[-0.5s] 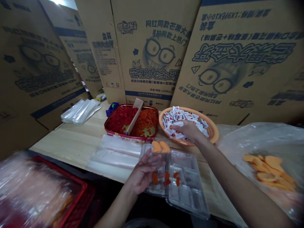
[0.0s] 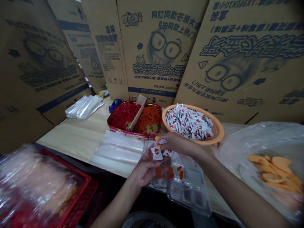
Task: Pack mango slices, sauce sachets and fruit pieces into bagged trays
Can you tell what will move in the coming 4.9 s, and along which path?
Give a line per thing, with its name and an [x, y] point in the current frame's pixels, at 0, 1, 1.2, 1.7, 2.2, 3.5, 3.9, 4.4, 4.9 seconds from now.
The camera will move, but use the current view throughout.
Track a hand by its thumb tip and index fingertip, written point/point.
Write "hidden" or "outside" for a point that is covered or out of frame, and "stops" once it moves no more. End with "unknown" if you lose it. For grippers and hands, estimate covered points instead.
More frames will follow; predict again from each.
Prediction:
clear compartment tray: [166, 161] [162, 158] [163, 157] [158, 158] [159, 164] [124, 166] [121, 166] [126, 167] [131, 171]
clear plastic tray lid: [155, 167] [155, 167] [155, 167] [155, 167] hidden [154, 165] [155, 166] [135, 173] [134, 173]
white and red sauce sachet: [157, 153] [154, 153] [156, 154] [151, 156] [151, 160] [115, 165] [113, 164] [118, 165] [121, 166]
white and red sauce sachet: hidden hidden hidden hidden [164, 158] [131, 160] [128, 161] [134, 162] [137, 165]
left hand: [161, 164]/[156, 145] [159, 164]/[151, 143] [158, 164]/[150, 143] [153, 165]/[147, 144] [152, 170]/[146, 146] [114, 174]/[112, 153] [111, 173]/[110, 154] [110, 167]/[117, 153] [120, 174]/[119, 153]
right hand: [162, 147]/[158, 148] [157, 149]/[160, 152] [167, 139]/[168, 141] [185, 130]/[186, 130] [165, 152]/[164, 151] [156, 144]/[154, 140] [155, 139]/[157, 141] [126, 135]/[131, 140] [131, 137]/[136, 137]

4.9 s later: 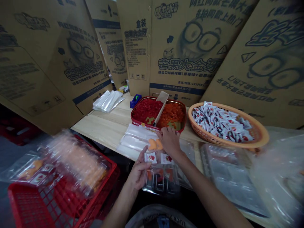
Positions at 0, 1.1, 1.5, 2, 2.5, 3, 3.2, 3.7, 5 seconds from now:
clear compartment tray: [160, 163] [172, 171] [187, 165] [198, 167] [182, 168] [200, 153] [217, 127] [213, 130] [198, 146]
clear plastic tray lid: [161, 166] [172, 171] [188, 166] [199, 167] [184, 168] [203, 153] [222, 128] [218, 131] [202, 147]
clear plastic bag: [134, 142] [134, 142] [143, 145] [146, 141] [154, 149] [164, 159] [173, 163] [171, 164] [165, 179]
white and red sauce sachet: [151, 158] [162, 161] [179, 154] [189, 155] [174, 160] [194, 140] [212, 120] [206, 127] [192, 138]
white and red sauce sachet: [167, 158] [181, 167] [198, 165] [210, 169] [195, 170] [212, 156] [223, 139] [217, 143] [209, 149]
left hand: [152, 164]/[146, 146] [161, 161]/[160, 146] [153, 142]/[156, 138] [150, 137]/[151, 137] unknown
right hand: [158, 131]/[162, 132] [179, 155]/[178, 152] [196, 153]/[198, 150] [210, 157]/[208, 152] [196, 156]/[195, 150] [218, 146]/[220, 143] [234, 132]/[237, 128] [233, 136]/[233, 132] [219, 138]/[220, 135]

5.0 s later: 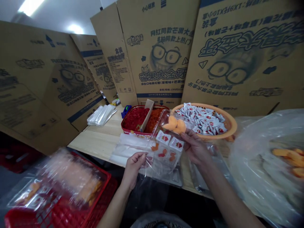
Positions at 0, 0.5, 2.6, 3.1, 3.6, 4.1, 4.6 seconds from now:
clear compartment tray: [168, 143] [158, 156] [28, 196] hidden hidden hidden hidden
clear compartment tray: [211, 170] [211, 170] [211, 170] [211, 170] [209, 176] [212, 175] [220, 170]
clear plastic tray lid: [168, 143] [158, 156] [28, 196] hidden hidden hidden hidden
clear plastic bag: [154, 181] [153, 182] [22, 195] hidden hidden hidden hidden
white and red sauce sachet: [163, 137] [151, 154] hidden hidden hidden hidden hidden
white and red sauce sachet: [177, 144] [164, 156] hidden hidden hidden hidden hidden
left hand: [146, 155]/[147, 154] [144, 151]/[147, 151] [3, 202]/[5, 201] unknown
right hand: [181, 134]/[184, 131] [164, 142]/[169, 127] unknown

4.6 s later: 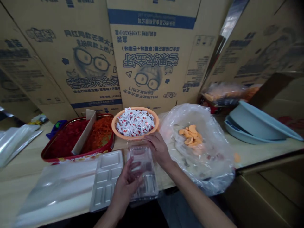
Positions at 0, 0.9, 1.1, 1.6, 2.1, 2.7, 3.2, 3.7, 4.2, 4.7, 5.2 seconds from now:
clear compartment tray: [142, 171] [166, 188] [163, 187] [158, 185] [153, 176] [130, 177] [111, 175] [110, 173] [105, 175] [83, 187] [53, 190]
orange mango slice: hidden [156, 156] [152, 157] [148, 157] [140, 154] [120, 155] [103, 154] [99, 154] [81, 162] [64, 170] [24, 185]
orange mango slice: hidden hidden hidden [181, 132] [156, 146] [128, 151] [112, 150] hidden hidden [76, 164] [38, 175]
pair of white and red sauce sachets: hidden hidden hidden hidden hidden hidden [125, 128] [111, 148] [98, 170] [73, 182] [38, 190]
left hand: [142, 176]/[132, 158] [158, 187]/[149, 161] [155, 187]/[146, 161] [150, 184]/[143, 160] [143, 182]/[134, 158] [121, 181]/[116, 161] [104, 177]/[100, 160] [99, 182]/[97, 158] [90, 189]/[91, 163] [56, 208]/[61, 178] [23, 212]/[23, 194]
right hand: [149, 141]/[145, 137] [163, 162]/[158, 164] [162, 167]/[154, 165] [184, 132]/[181, 130] [158, 139]/[160, 141] [135, 134]/[131, 134] [124, 127]/[126, 129] [111, 146]/[111, 146] [98, 167]/[93, 164] [68, 147]/[68, 149] unknown

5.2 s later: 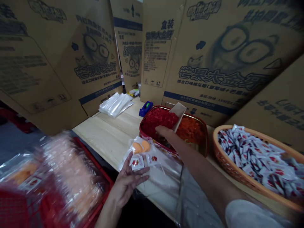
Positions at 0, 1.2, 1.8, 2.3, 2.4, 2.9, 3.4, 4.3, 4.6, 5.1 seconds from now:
clear compartment tray: [146, 165] [152, 176] [156, 175] [153, 174] [153, 175] [151, 176] [151, 177] [156, 177] [151, 177] [145, 180]
orange mango slice: [137, 148] [142, 157] [146, 158] [144, 158] [144, 159] [143, 158] [142, 159] [145, 160] [140, 161] [135, 162]
orange mango slice: [145, 146] [151, 156] [154, 158] [152, 157] [151, 157] [151, 156] [151, 157] [153, 158] [148, 159] [144, 160]
pair of white and red sauce sachets: [144, 161] [150, 172] [154, 172] [152, 172] [152, 171] [150, 171] [150, 173] [154, 174] [150, 173] [144, 177]
red fruit pieces: hidden [153, 186] [161, 188] [157, 187] [156, 187] [155, 185] [154, 188] [158, 188] [153, 189] [147, 193]
orange fruit pieces: hidden hidden hidden [149, 198] [148, 193] [146, 192] [146, 194] [149, 194] [143, 194] [137, 199]
orange fruit pieces: hidden hidden hidden hidden hidden hidden hidden [171, 191] [164, 189] [159, 194]
left hand: [140, 176]/[132, 152] [148, 190]/[138, 160] [151, 188]/[141, 161] [147, 183]/[140, 161] [146, 183]/[139, 161] [145, 183]/[137, 161] [144, 185]/[138, 162] [149, 185]/[142, 162] [143, 186]/[137, 164] [137, 190]/[131, 166]

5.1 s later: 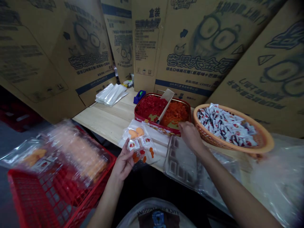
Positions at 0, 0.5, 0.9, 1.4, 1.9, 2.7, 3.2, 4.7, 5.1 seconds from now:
clear compartment tray: [141, 145] [143, 147] [143, 148] [147, 151] [153, 157] [190, 164] [204, 169] [203, 181] [226, 133]
clear plastic tray lid: [182, 160] [181, 162] [181, 161] [184, 166] [156, 158] [190, 164] [204, 169] [203, 181] [229, 134]
clear plastic bag: [145, 143] [145, 143] [145, 143] [145, 143] [145, 143] [146, 144] [150, 145] [180, 185] [197, 177]
orange mango slice: [133, 134] [135, 135] [135, 136] [140, 138] [155, 138] [184, 138] [201, 141] [196, 150] [247, 123]
orange mango slice: [140, 132] [143, 133] [142, 134] [147, 137] [163, 139] [194, 142] [213, 146] [208, 152] [258, 130]
pair of white and red sauce sachets: [140, 143] [142, 145] [142, 146] [146, 149] [150, 154] [190, 157] [204, 163] [204, 177] [229, 133]
red fruit pieces: [143, 153] [145, 155] [144, 156] [148, 161] [154, 168] [187, 174] [200, 178] [207, 206] [206, 142]
orange fruit pieces: [135, 157] [138, 158] [138, 160] [140, 164] [146, 170] [175, 169] [188, 170] [194, 203] [199, 131]
orange fruit pieces: [152, 152] [154, 155] [154, 156] [157, 162] [166, 169] [202, 181] [217, 189] [221, 207] [215, 154]
left hand: [135, 150]/[130, 137] [137, 152]/[132, 139] [136, 153]/[132, 140] [136, 152]/[135, 142] [145, 159]/[142, 144] [156, 138]/[157, 134] [152, 137]/[154, 138] [169, 152]/[165, 157] [173, 165]/[166, 162]
right hand: [181, 127]/[178, 128] [177, 139]/[178, 136] [178, 138]/[180, 135] [171, 128]/[171, 135] [141, 130]/[144, 129] [197, 153]/[197, 148] [214, 158]/[213, 153] [211, 166]/[207, 160] [246, 137]/[246, 136]

